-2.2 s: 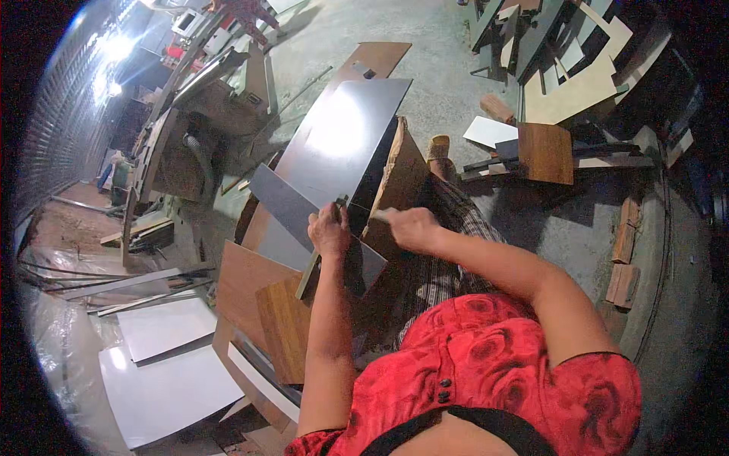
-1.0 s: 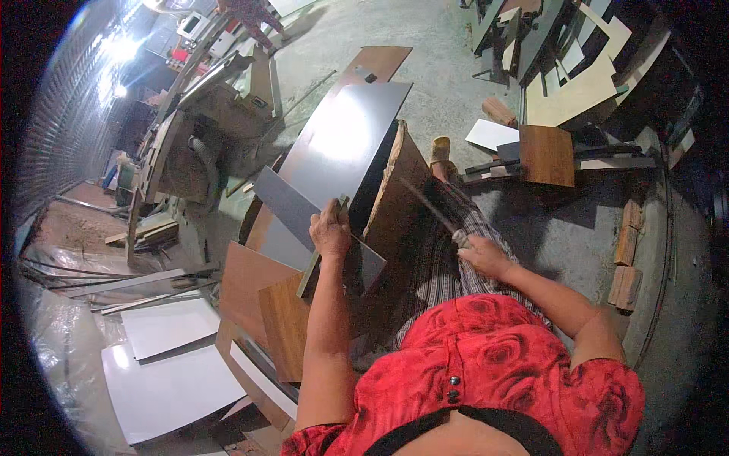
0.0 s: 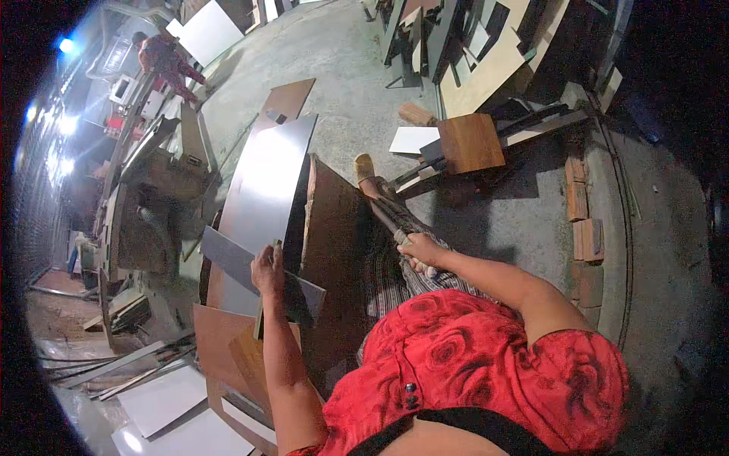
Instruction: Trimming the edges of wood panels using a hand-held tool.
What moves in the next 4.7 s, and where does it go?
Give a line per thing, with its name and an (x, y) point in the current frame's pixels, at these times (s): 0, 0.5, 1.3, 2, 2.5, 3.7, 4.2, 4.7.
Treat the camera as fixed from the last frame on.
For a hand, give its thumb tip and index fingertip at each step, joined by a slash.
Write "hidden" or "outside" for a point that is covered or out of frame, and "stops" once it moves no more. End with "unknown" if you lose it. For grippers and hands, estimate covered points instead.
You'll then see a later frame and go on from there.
thin hand saw with wrapped handle: (395, 229) (399, 228) (398, 226) (307, 243) (292, 248) (298, 249) (297, 247) (305, 224)
right hand: (398, 247)/(404, 250) (402, 247)/(407, 249) (404, 246)/(410, 247) (334, 261)/(341, 254) (314, 261)/(321, 253) (326, 258)/(326, 252) (328, 257)/(329, 248) (336, 234)/(331, 226)

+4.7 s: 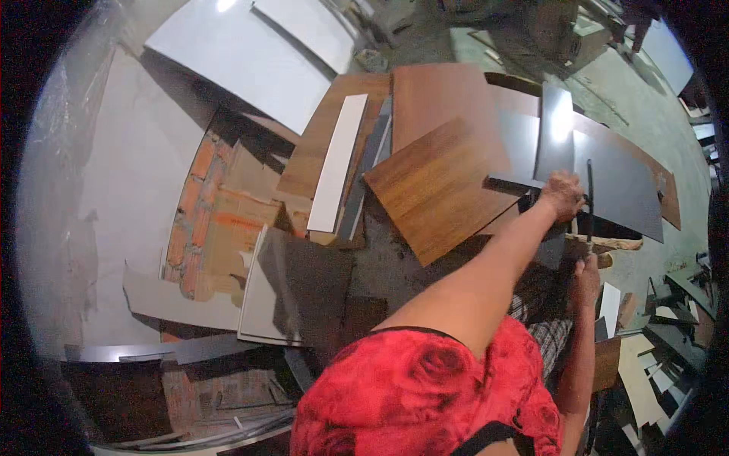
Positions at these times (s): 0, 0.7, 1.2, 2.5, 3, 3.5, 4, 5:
thin hand saw with wrapped handle: (590, 226) (594, 233) (592, 244) (583, 311) (583, 239) (582, 242) (582, 240) (577, 254)
narrow gray-green wood strip: (538, 186) (540, 193) (535, 194) (538, 198) stops
right hand: (580, 261)/(585, 253) (583, 267)/(590, 262) (576, 281)/(579, 279) (567, 323)/(561, 325) (570, 263)/(572, 266) (569, 270)/(572, 274) (569, 270)/(573, 272) (567, 282)/(572, 279)

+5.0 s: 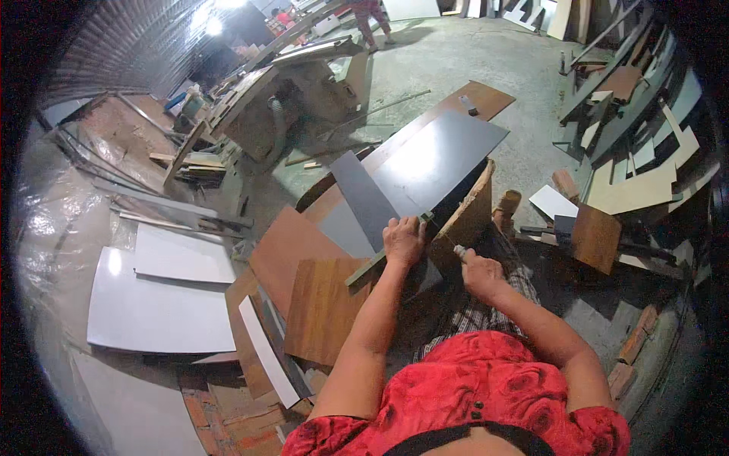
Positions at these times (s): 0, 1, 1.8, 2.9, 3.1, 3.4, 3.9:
thin hand saw with wrapped handle: (452, 243) hidden (445, 243) (438, 233) (434, 230) (445, 234) (456, 248)
right hand: (467, 264)/(470, 257) (460, 269)/(461, 258) (459, 269)/(460, 255) (451, 254)/(455, 247) (448, 250)/(452, 245) (460, 257)/(462, 251) (474, 271)/(472, 263)

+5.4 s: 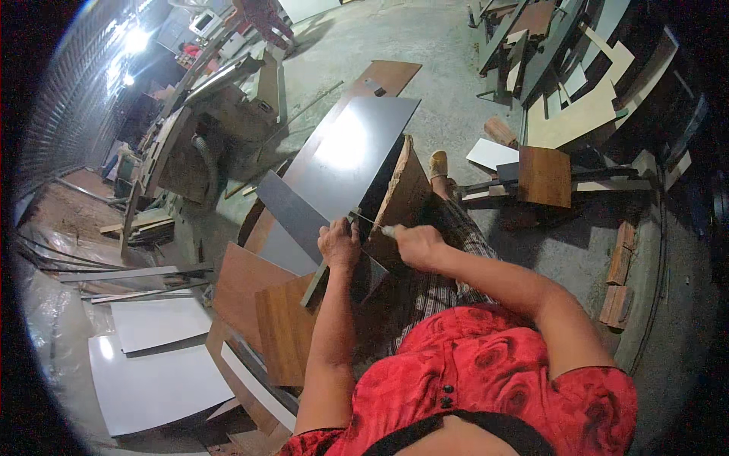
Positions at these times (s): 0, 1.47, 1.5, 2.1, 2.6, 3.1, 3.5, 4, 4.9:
thin hand saw with wrapped handle: (378, 225) (367, 219) (366, 219) (371, 222) (376, 222) (413, 248) (381, 224) (386, 226) (379, 222)
right hand: (403, 243)/(404, 235) (389, 233)/(388, 226) (385, 231)/(385, 224) (387, 236)/(391, 230) (401, 246)/(403, 238) (439, 269)/(442, 264) (403, 239)/(403, 232) (410, 241)/(409, 234) (395, 237)/(398, 230)

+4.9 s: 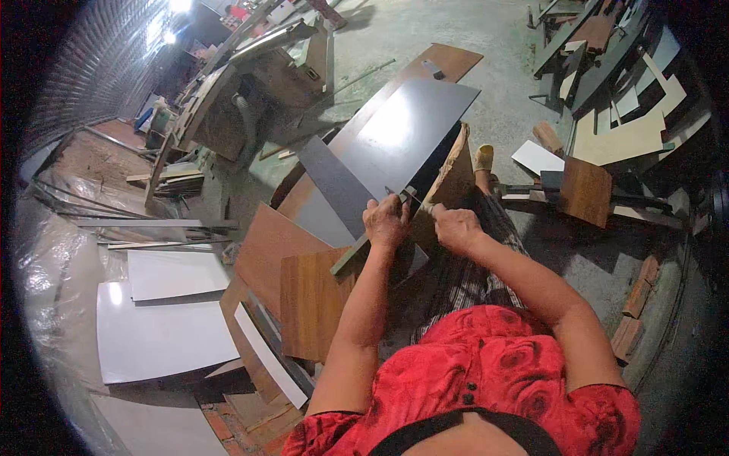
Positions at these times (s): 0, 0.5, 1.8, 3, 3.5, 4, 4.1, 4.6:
thin hand saw with wrapped handle: (425, 205) (427, 207) (434, 213) (442, 223) (441, 226) (447, 227) (450, 227) (417, 204)
right hand: (438, 223)/(442, 217) (444, 229)/(450, 223) (457, 234)/(454, 225) (465, 248)/(460, 237) (458, 253)/(462, 246) (471, 252)/(469, 243) (472, 250)/(473, 243) (437, 223)/(434, 214)

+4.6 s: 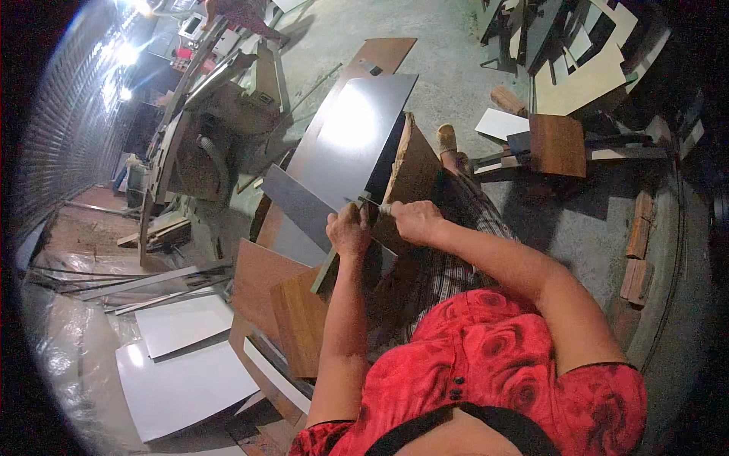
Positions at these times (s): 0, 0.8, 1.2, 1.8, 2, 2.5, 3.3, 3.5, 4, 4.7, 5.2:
thin hand saw with wrapped handle: (379, 206) (380, 205) (449, 228) (480, 213) (477, 215) (479, 214) (477, 212) (479, 209) (479, 205) (380, 207) (388, 215)
left hand: (363, 207)/(354, 214) (362, 207)/(355, 211) (358, 208)/(350, 211) (343, 221)/(322, 196) (345, 420)/(260, 419) outside (308, 202)/(314, 206) (330, 201)/(327, 204) (341, 203)/(339, 204) (344, 201)/(344, 206) (346, 202)/(345, 206)
right hand: (403, 220)/(399, 212) (405, 216)/(392, 210) (468, 248)/(470, 240) (480, 233)/(483, 238) (480, 234)/(484, 237) (480, 234)/(483, 237) (479, 230)/(481, 234) (482, 227)/(482, 234) (482, 222)/(482, 233) (398, 226)/(409, 221) (408, 234)/(415, 227)

